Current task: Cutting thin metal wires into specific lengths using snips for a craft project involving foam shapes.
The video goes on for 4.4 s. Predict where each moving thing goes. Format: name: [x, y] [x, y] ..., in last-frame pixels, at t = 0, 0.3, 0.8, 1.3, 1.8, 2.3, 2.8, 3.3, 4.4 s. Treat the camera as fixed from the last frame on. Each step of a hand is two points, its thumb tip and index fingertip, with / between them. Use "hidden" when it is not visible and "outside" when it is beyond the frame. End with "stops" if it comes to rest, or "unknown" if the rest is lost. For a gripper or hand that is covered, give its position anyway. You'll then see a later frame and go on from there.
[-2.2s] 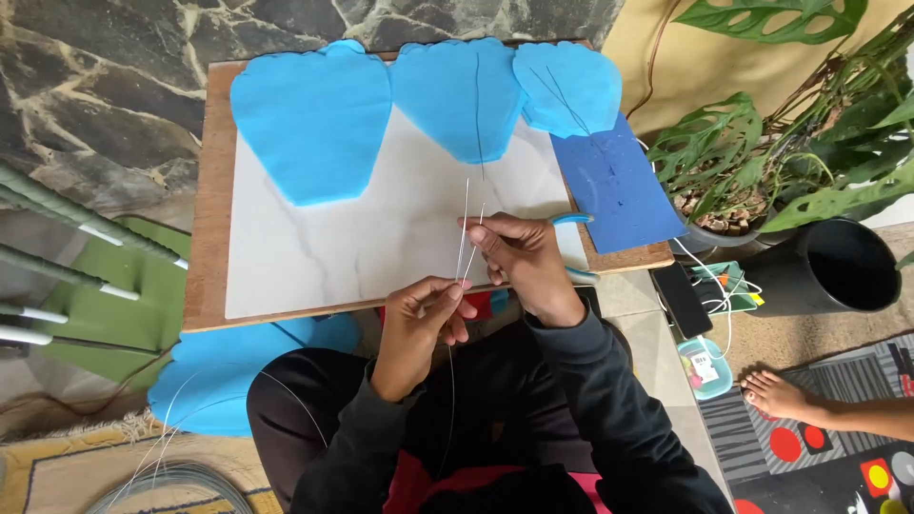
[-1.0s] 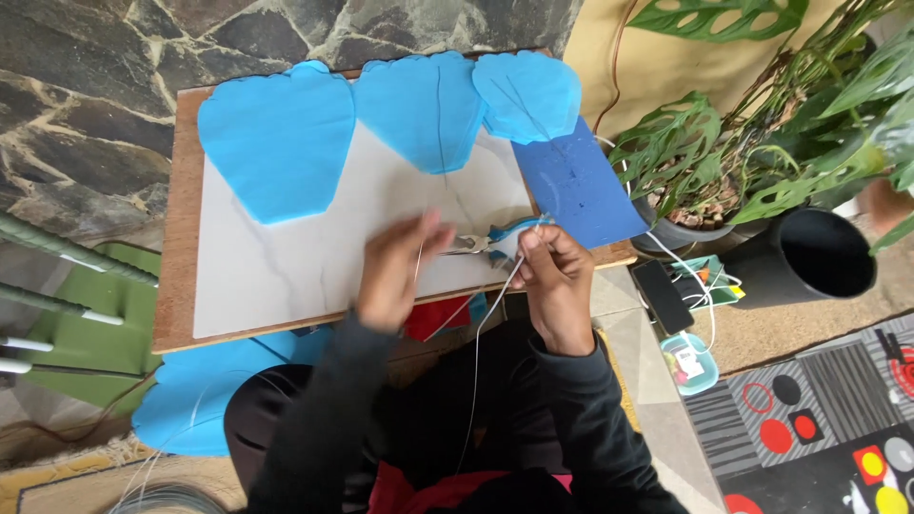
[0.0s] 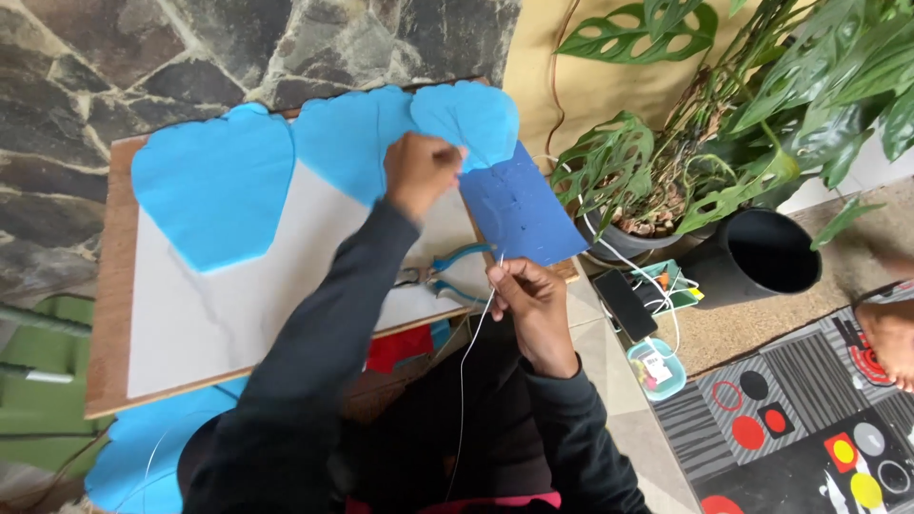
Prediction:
blue-handled needle-nose pliers: [433, 276] [433, 276] [433, 276] [433, 276] [433, 276] [433, 276] [433, 276] [423, 286] [324, 403]
long thin wire from coil: [463, 360] [417, 383] [394, 400] [392, 406] [401, 408] [413, 404] [353, 336] [359, 349] [362, 361]
short straight wire piece: [454, 334] [418, 338] [396, 354] [396, 355] [393, 349] [372, 320] [270, 299] [205, 290] [208, 393]
left hand: [459, 157]/[458, 174] [418, 307]/[423, 290] [397, 324]/[404, 315] [396, 324]/[405, 316] [401, 384]/[400, 367] [396, 348]/[390, 343] [328, 317]/[328, 320] [270, 304]/[268, 314] [244, 384]/[241, 388]
right hand: [493, 271]/[492, 280] [424, 282]/[423, 287] [390, 297]/[388, 292] [395, 298]/[391, 302] [376, 278]/[377, 282] [334, 274]/[336, 265] [357, 344]/[354, 344] [459, 309]/[456, 272] [366, 459]/[354, 428]

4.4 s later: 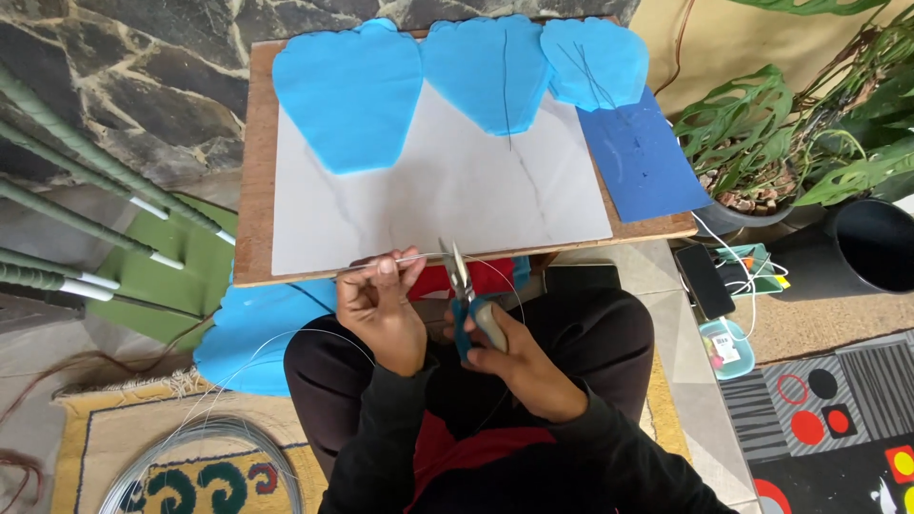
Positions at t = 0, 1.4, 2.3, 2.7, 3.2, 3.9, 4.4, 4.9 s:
blue-handled needle-nose pliers: [464, 293] [470, 288] [461, 277] [451, 238] [431, 138] [428, 130] [442, 130] [444, 134]
long thin wire from coil: [493, 267] [501, 273] [510, 271] [494, 263] [511, 168] [492, 171] [502, 344] [502, 344]
short straight wire piece: [357, 267] [358, 311] [356, 317] [372, 261] [359, 168] [347, 150] [331, 93] [576, 67]
short straight wire piece: hidden hidden hidden hidden hidden hidden [332, 93] [581, 65]
left hand: [389, 265]/[381, 270] [394, 280]/[392, 291] [395, 280]/[395, 291] [379, 233]/[380, 243] [362, 143]/[366, 154] [364, 137]/[369, 148] [347, 87]/[339, 107] [569, 91]/[574, 91]
right hand: [474, 360]/[466, 331] [456, 334]/[460, 330] [439, 320]/[446, 313] [430, 258]/[452, 236] [410, 162]/[433, 165] [413, 151]/[420, 176] [433, 152]/[438, 170] [459, 155]/[466, 169]

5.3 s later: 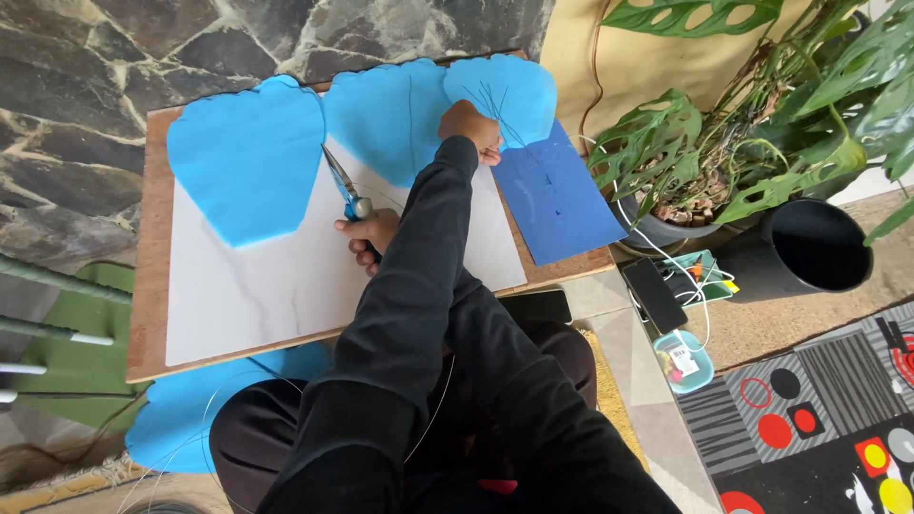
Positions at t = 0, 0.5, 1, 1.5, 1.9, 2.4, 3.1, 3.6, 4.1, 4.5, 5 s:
blue-handled needle-nose pliers: [353, 200] [353, 204] [335, 229] [313, 251] [310, 304] [436, 237] [408, 252] [362, 260] stops
long thin wire from coil: [446, 385] [446, 385] [446, 385] [439, 362] [431, 377] [419, 321] [421, 330] [401, 357] [402, 365] [414, 363] [423, 354]
short straight wire piece: [497, 121] [498, 75] [241, 167] [355, 173] [339, 193] [331, 214] [348, 223] [369, 287] [378, 306] [397, 298] [389, 356]
short straight wire piece: [498, 114] [494, 120] [489, 128] [481, 139] stops
left hand: [497, 140]/[492, 143] [492, 104]/[497, 104] [295, 214]/[298, 193] [372, 210]/[378, 209] [370, 207]/[375, 210] [344, 220]/[348, 216] [355, 230]/[367, 226] [375, 256]/[394, 262] [391, 275]/[401, 286] [390, 282]/[397, 278] [388, 325]/[401, 304]
right hand: [406, 200]/[412, 213] [380, 211]/[384, 227] [347, 244]/[353, 248] [346, 254]/[350, 265] [360, 321]/[307, 288] [453, 251]/[471, 230] [417, 253]/[448, 210] [405, 240]/[388, 236] [384, 270]/[375, 259] [397, 256]/[391, 253] [402, 251]/[398, 246]

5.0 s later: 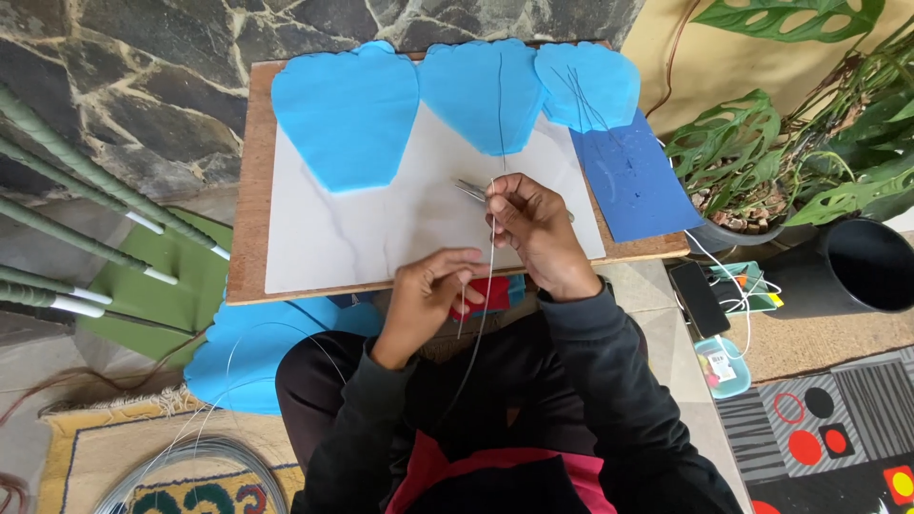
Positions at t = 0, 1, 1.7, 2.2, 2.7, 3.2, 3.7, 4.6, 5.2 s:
blue-handled needle-nose pliers: [483, 196] [483, 196] [483, 196] [483, 196] [483, 196] [483, 196] [483, 196] [503, 204] [509, 219]
long thin wire from coil: [484, 311] [482, 315] [476, 322] [469, 323] [473, 325] [483, 312] [462, 304] [448, 305] [416, 307]
short straight wire piece: [463, 303] [490, 265] [487, 255] [484, 252] [482, 257] [480, 267] [422, 189] [396, 180] [273, 154]
left hand: [465, 273]/[480, 254] [486, 282]/[498, 266] [487, 281]/[493, 273] [480, 276]/[487, 271] [479, 285]/[483, 276] [485, 263]/[486, 245] [441, 222]/[437, 205] [422, 225]/[417, 209] [341, 197]/[334, 183]
right hand: [494, 199]/[489, 195] [495, 198]/[494, 197] [488, 200]/[480, 200] [484, 203]/[484, 200] [489, 189]/[486, 187] [491, 160]/[484, 153] [468, 240]/[459, 250] [504, 231]/[517, 205] [533, 245]/[506, 251]

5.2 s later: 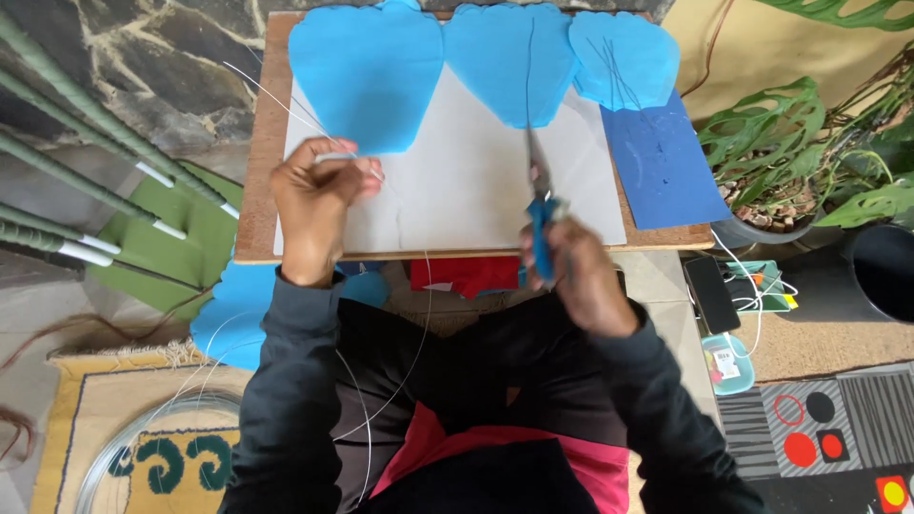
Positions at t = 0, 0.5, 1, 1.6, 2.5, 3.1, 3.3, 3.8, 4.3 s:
blue-handled needle-nose pliers: [541, 200] [421, 289] [412, 291] [423, 283] [429, 269] [432, 266] [432, 266] [434, 267] [440, 257]
long thin wire from coil: [430, 286] [396, 217] [429, 261] [461, 273] [474, 267] [476, 261] [478, 264] [481, 261] [481, 251]
short straight wire piece: [293, 114] [322, 201] [307, 232] [309, 281] [319, 307] [319, 310] [323, 314] [329, 317] [331, 313]
left hand: [361, 165]/[354, 150] [348, 192]/[340, 186] [341, 222]/[330, 220] [356, 250]/[346, 254] [368, 262]/[361, 269] [368, 263]/[360, 270] [368, 265]/[365, 272] [367, 273]/[362, 280] [373, 264]/[370, 271]
right hand: [557, 230]/[528, 235] [433, 350]/[419, 318] [424, 352]/[408, 306] [422, 340]/[419, 310] [426, 333]/[432, 307] [431, 324]/[423, 294] [428, 325]/[424, 290] [423, 311]/[426, 293] [429, 286]/[452, 280]

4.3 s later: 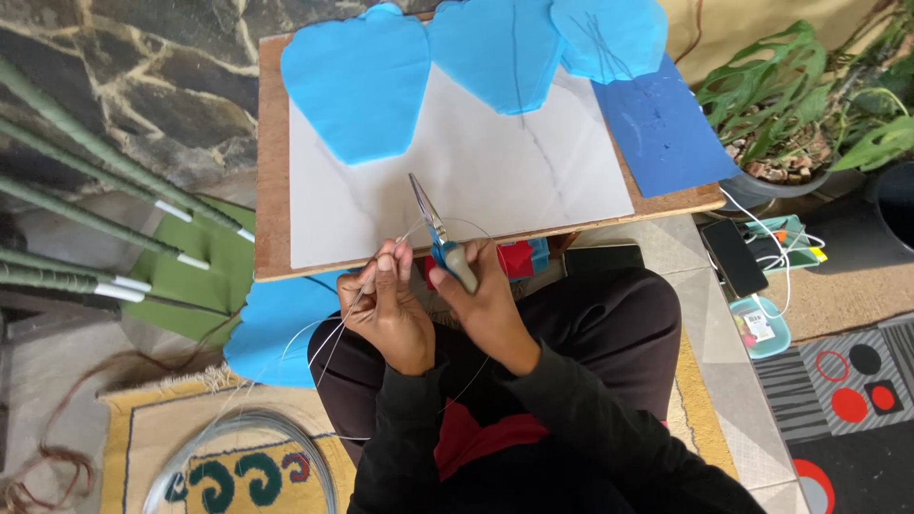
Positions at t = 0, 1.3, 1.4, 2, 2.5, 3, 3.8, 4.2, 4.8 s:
blue-handled needle-nose pliers: [441, 241] [460, 112] [460, 112] [456, 106] [467, 123] [469, 121] [481, 130] [467, 170] [534, 155]
long thin wire from coil: [481, 231] [517, 122] [519, 124] [521, 126] [519, 282] [497, 266] [474, 275] [465, 272] [451, 267]
short straight wire piece: [347, 311] [373, 168] [370, 168] [365, 150] [391, 142] [411, 136] [432, 116] [410, 119] [419, 133]
left hand: [380, 259]/[378, 266] [403, 123]/[402, 129] [406, 121]/[402, 126] [393, 114]/[392, 117] [396, 133]/[391, 133] [459, 139]/[454, 150] [480, 148]/[478, 149] [449, 141]/[450, 146] [447, 168]/[447, 162]
right hand: [436, 273]/[459, 265] [442, 140]/[452, 159] [444, 140]/[453, 158] [447, 135]/[452, 153] [455, 129]/[463, 156] [466, 130]/[470, 165] [482, 183]/[479, 180] [467, 209]/[456, 224] [536, 185]/[560, 159]

